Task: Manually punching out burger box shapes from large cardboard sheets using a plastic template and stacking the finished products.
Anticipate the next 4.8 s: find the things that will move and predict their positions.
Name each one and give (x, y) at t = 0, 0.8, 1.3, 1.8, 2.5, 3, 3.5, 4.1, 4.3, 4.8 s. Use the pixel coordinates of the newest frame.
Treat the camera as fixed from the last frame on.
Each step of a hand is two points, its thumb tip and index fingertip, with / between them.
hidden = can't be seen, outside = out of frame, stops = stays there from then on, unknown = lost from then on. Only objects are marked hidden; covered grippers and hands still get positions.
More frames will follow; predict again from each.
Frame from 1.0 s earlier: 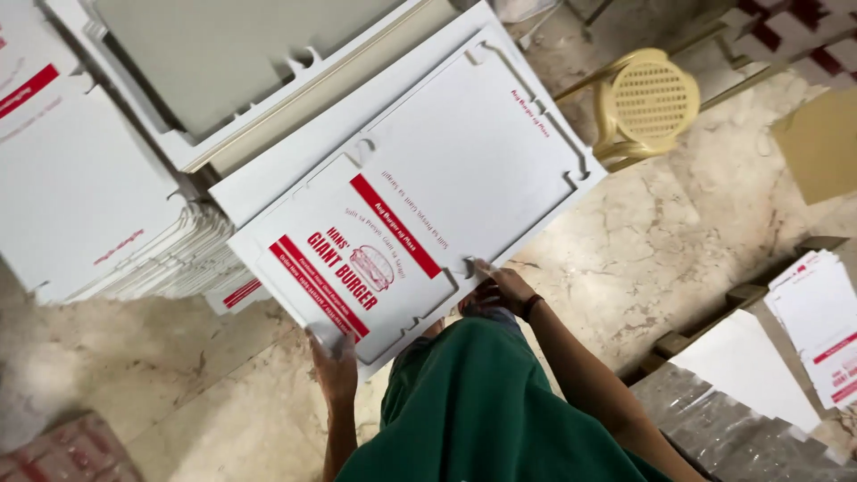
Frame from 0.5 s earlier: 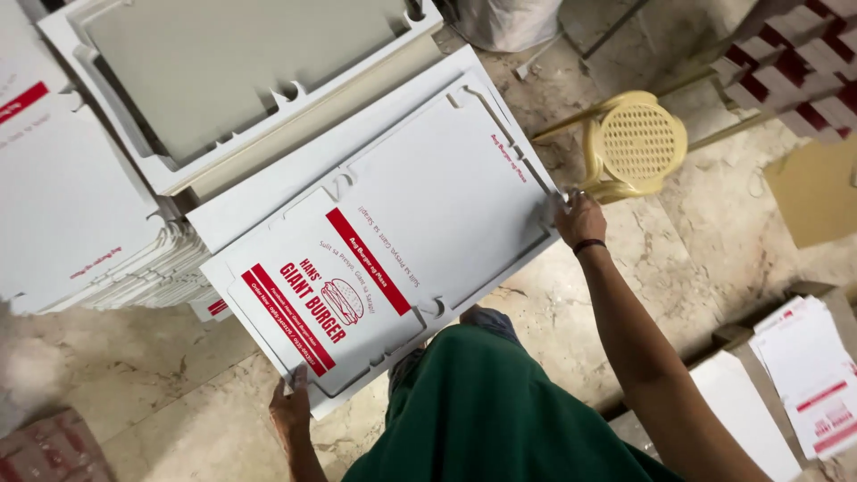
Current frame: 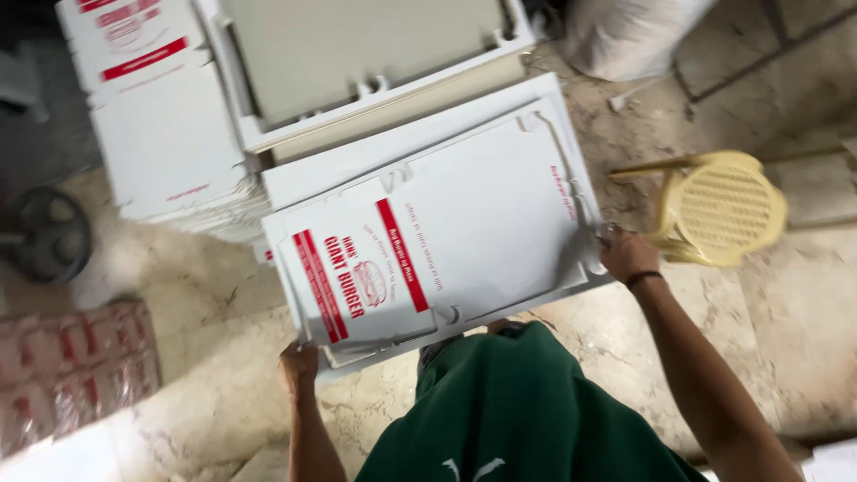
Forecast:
white cardboard offcut frames: (435, 238) (429, 233) (431, 246) (430, 246) (392, 144) (379, 104) (454, 222) outside (361, 13) (362, 12)
left hand: (313, 340)/(307, 339) (253, 319)/(256, 327) (249, 322)/(246, 322) (253, 330)/(247, 324) (89, 203)/(89, 193) (49, 188)/(59, 189) (173, 264)/(177, 268) (164, 65)/(158, 63) (238, 99)/(238, 113) (236, 124)/(246, 117)
right hand: (604, 248)/(615, 238) (619, 211)/(622, 219) (643, 214)/(645, 214) (642, 219)/(650, 217) outside unknown

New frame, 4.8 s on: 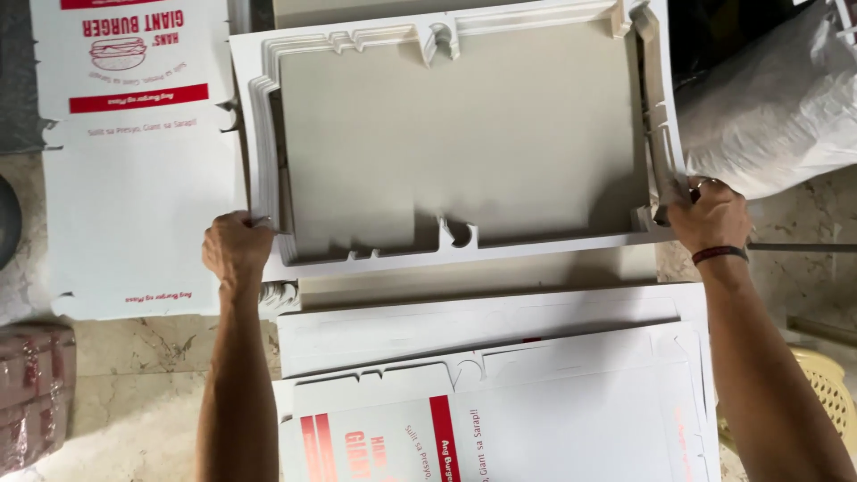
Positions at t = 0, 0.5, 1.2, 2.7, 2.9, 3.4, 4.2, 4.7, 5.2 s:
white cardboard offcut frames: (462, 137) (469, 143) (488, 211) stops
left hand: (253, 236)/(269, 228) (273, 218)/(236, 199) (301, 339)/(261, 292) outside outside outside outside outside outside
right hand: (674, 192)/(683, 191) (667, 191)/(692, 192) (632, 309)/(645, 265) outside outside outside outside outside outside

